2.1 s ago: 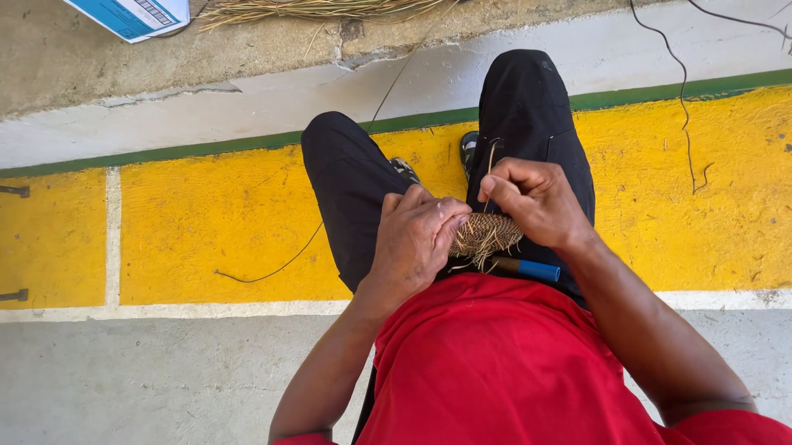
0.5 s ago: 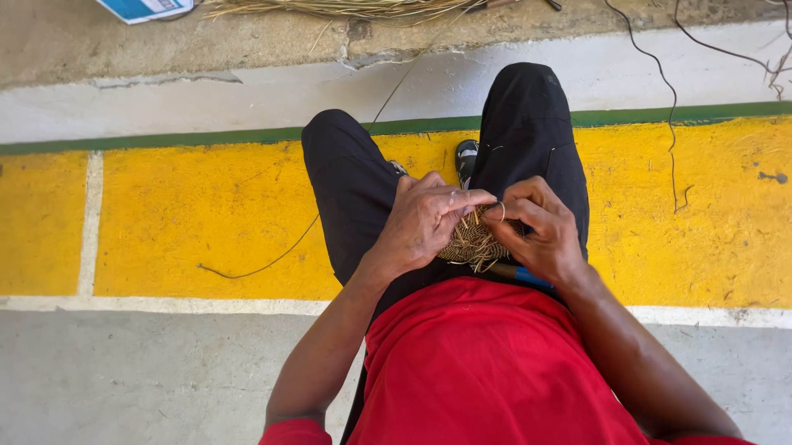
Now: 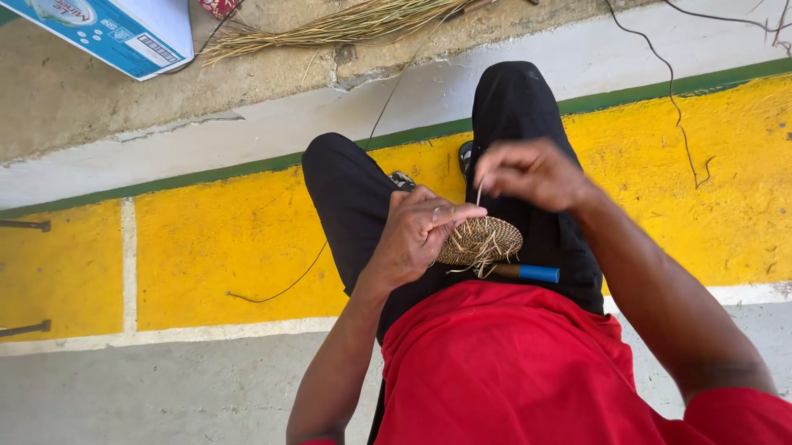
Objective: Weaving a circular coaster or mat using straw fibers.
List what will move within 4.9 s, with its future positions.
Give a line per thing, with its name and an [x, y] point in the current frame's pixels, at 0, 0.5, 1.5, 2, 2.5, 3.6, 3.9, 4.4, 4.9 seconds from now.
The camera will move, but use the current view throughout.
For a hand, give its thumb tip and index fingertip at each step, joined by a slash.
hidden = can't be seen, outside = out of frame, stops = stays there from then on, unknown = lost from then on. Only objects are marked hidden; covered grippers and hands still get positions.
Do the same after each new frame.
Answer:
left hand: [458, 223]/[482, 210] [468, 209]/[470, 212] [455, 213]/[473, 201] [460, 215]/[476, 204] [464, 223]/[483, 212] [456, 213]/[472, 203] [454, 217]/[472, 204] [452, 221]/[470, 207] [450, 222]/[469, 208]
right hand: [487, 195]/[479, 192] [476, 166]/[502, 183] [487, 227]/[491, 214] [480, 219]/[482, 212] [478, 210]/[468, 207] [507, 243]/[495, 231] [490, 223]/[489, 214] [481, 225]/[484, 215] [474, 227]/[475, 219]

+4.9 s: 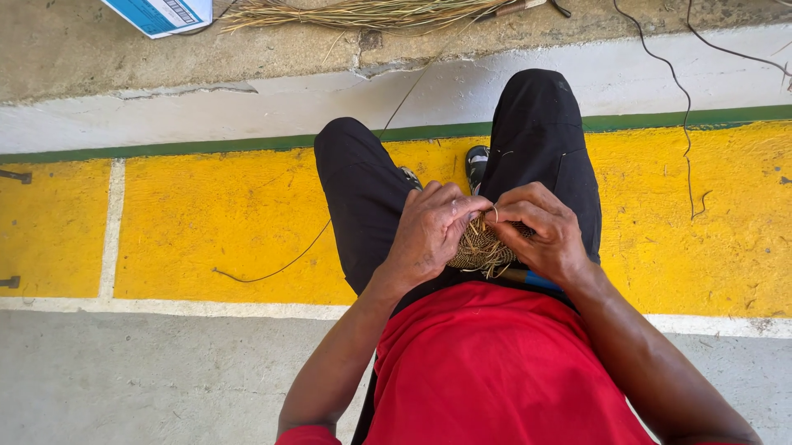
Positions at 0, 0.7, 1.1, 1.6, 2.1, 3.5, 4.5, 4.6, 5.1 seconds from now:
round woven straw coaster: [480, 245] [498, 257] [493, 263] [499, 261] [494, 246] [489, 232] [491, 236] [490, 237] [475, 230]
blue-handled awl: [528, 277] [528, 277] [528, 277] [528, 277] [528, 277] [528, 270] [513, 268] [512, 267] [515, 254]
left hand: [467, 216]/[489, 204] [484, 250]/[478, 240] [488, 256]/[483, 245] [480, 251]/[478, 244] [475, 229]/[477, 221] [481, 229]/[473, 216] [483, 242]/[474, 236] [483, 240]/[474, 236] [457, 235]/[422, 188]
right hand: [490, 224]/[494, 216] [501, 230]/[488, 220] [501, 250]/[508, 242] [492, 251]/[484, 243] [483, 211]/[475, 209] [522, 278]/[517, 243] [509, 280]/[502, 238] [511, 276]/[498, 246] [507, 264]/[498, 230]

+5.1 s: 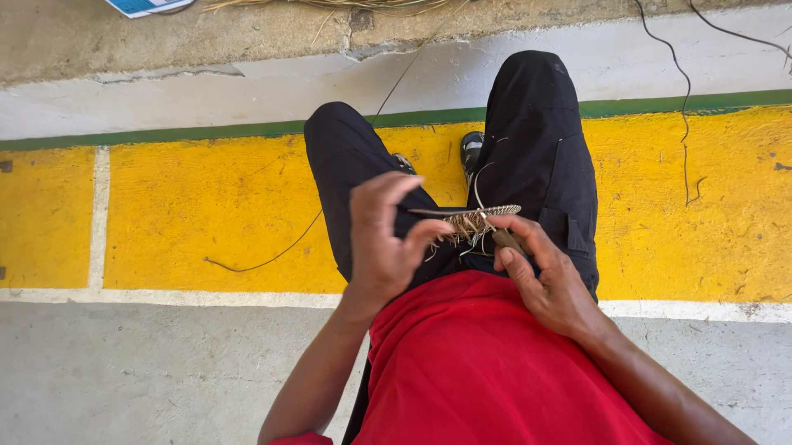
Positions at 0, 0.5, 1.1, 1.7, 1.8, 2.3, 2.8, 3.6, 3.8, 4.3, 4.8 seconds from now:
round woven straw coaster: [470, 221] [477, 215] [481, 222] [479, 218] [480, 219] [480, 222] [479, 222] [474, 221] [476, 225] [460, 217] [459, 254]
blue-handled awl: [510, 246] [514, 249] [518, 256] [517, 252] [514, 253] [510, 254] [506, 254] [494, 254] [495, 256] [511, 276] [521, 279]
left hand: [453, 226]/[415, 177] [476, 221]/[469, 208] [480, 231]/[475, 219] [481, 227]/[477, 214] [482, 232]/[476, 216] [476, 235]/[471, 221] [473, 236]/[471, 220] [465, 235]/[466, 215] [469, 242]/[471, 220] [443, 195]/[439, 185] [454, 254]/[444, 218]
right hand: [502, 255]/[493, 221] [509, 259]/[496, 221] [507, 266]/[499, 228] [503, 261]/[493, 222] [504, 258]/[495, 221] [502, 263]/[490, 221] [495, 263]/[483, 222] [490, 268]/[472, 225] [489, 269]/[474, 228] [514, 288]/[510, 250] [497, 266]/[506, 249]

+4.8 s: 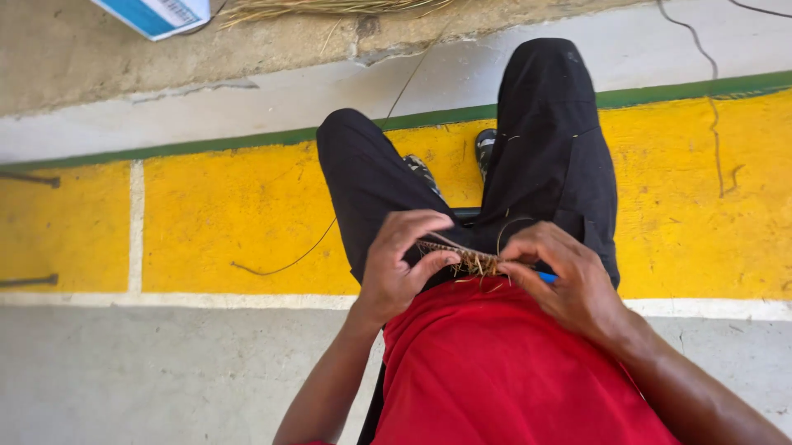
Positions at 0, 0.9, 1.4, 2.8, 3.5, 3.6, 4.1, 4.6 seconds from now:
round woven straw coaster: [464, 258] [453, 259] [460, 258] [491, 252] [495, 249] [494, 249] [492, 252] [486, 251]
left hand: [458, 259]/[447, 223] [459, 268]/[432, 270] [466, 280]/[452, 269] [475, 237]/[506, 225] [482, 235]/[512, 222] [483, 237]/[514, 222] [484, 232]/[486, 222] [479, 235]/[484, 231]
right hand: [504, 268]/[512, 251] [497, 281]/[484, 263] [488, 286]/[504, 272] [514, 252]/[523, 238] [520, 245]/[526, 241] [518, 243]/[526, 241] [511, 231]/[499, 216] [526, 184]/[521, 180]

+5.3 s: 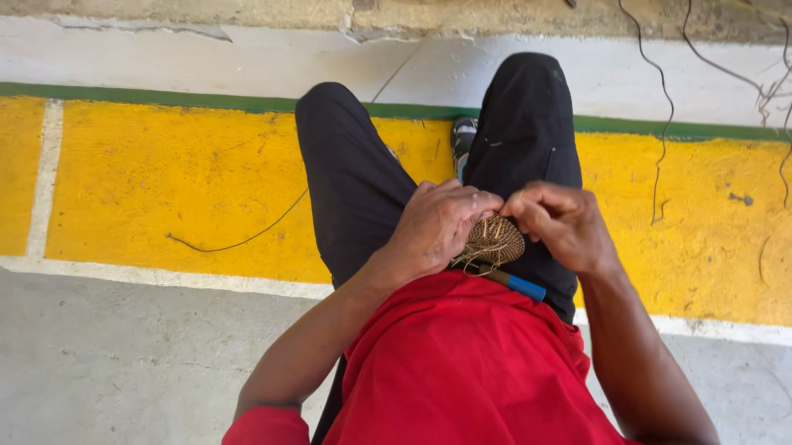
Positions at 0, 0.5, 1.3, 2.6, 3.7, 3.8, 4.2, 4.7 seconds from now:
round woven straw coaster: [485, 240] [486, 242] [488, 241] [481, 238] [473, 228] stops
left hand: [482, 216]/[498, 208] [483, 219]/[506, 209] [480, 221]/[508, 209] [480, 211]/[473, 209] [458, 198]/[466, 187] [465, 207]/[467, 188] [469, 218]/[463, 199] [466, 196]/[474, 180]
right hand: [523, 198]/[517, 212] [506, 232]/[516, 223] [499, 228]/[520, 185] [487, 204]/[479, 215] [490, 210]/[479, 198] [489, 213]/[478, 201] [490, 215]/[479, 201] [485, 209]/[478, 197]

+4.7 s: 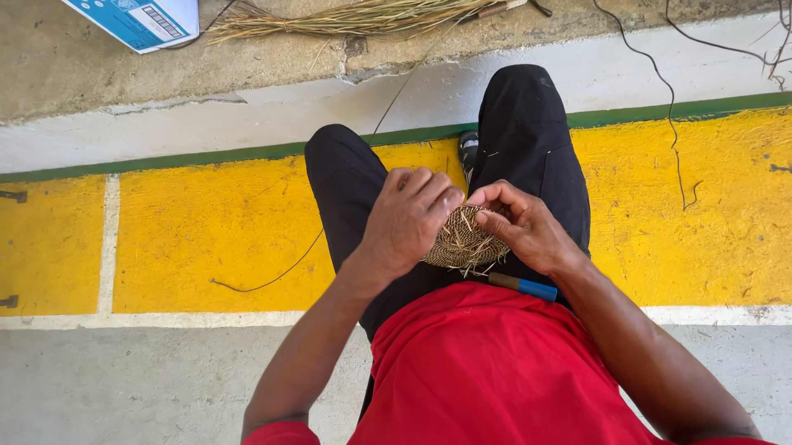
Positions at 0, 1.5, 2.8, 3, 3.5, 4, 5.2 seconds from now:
round woven straw coaster: [465, 237] [462, 225] [470, 230] [466, 232] [458, 230] [460, 225] [462, 208]
blue-handled awl: [521, 286] [499, 289] [496, 268] [494, 265] [484, 290] [486, 277] [486, 277]
left hand: [450, 209]/[456, 193] [446, 186]/[439, 188] [456, 211]/[461, 206] [454, 209]/[454, 207] [452, 199]/[446, 198] [456, 200]/[452, 195] [459, 193]/[455, 195]
right hand: [476, 218]/[469, 208] [503, 299]/[502, 272] [499, 244]/[473, 221] [499, 238]/[469, 220] [474, 306]/[469, 264] [527, 162]/[524, 158] [443, 2]/[446, 3]

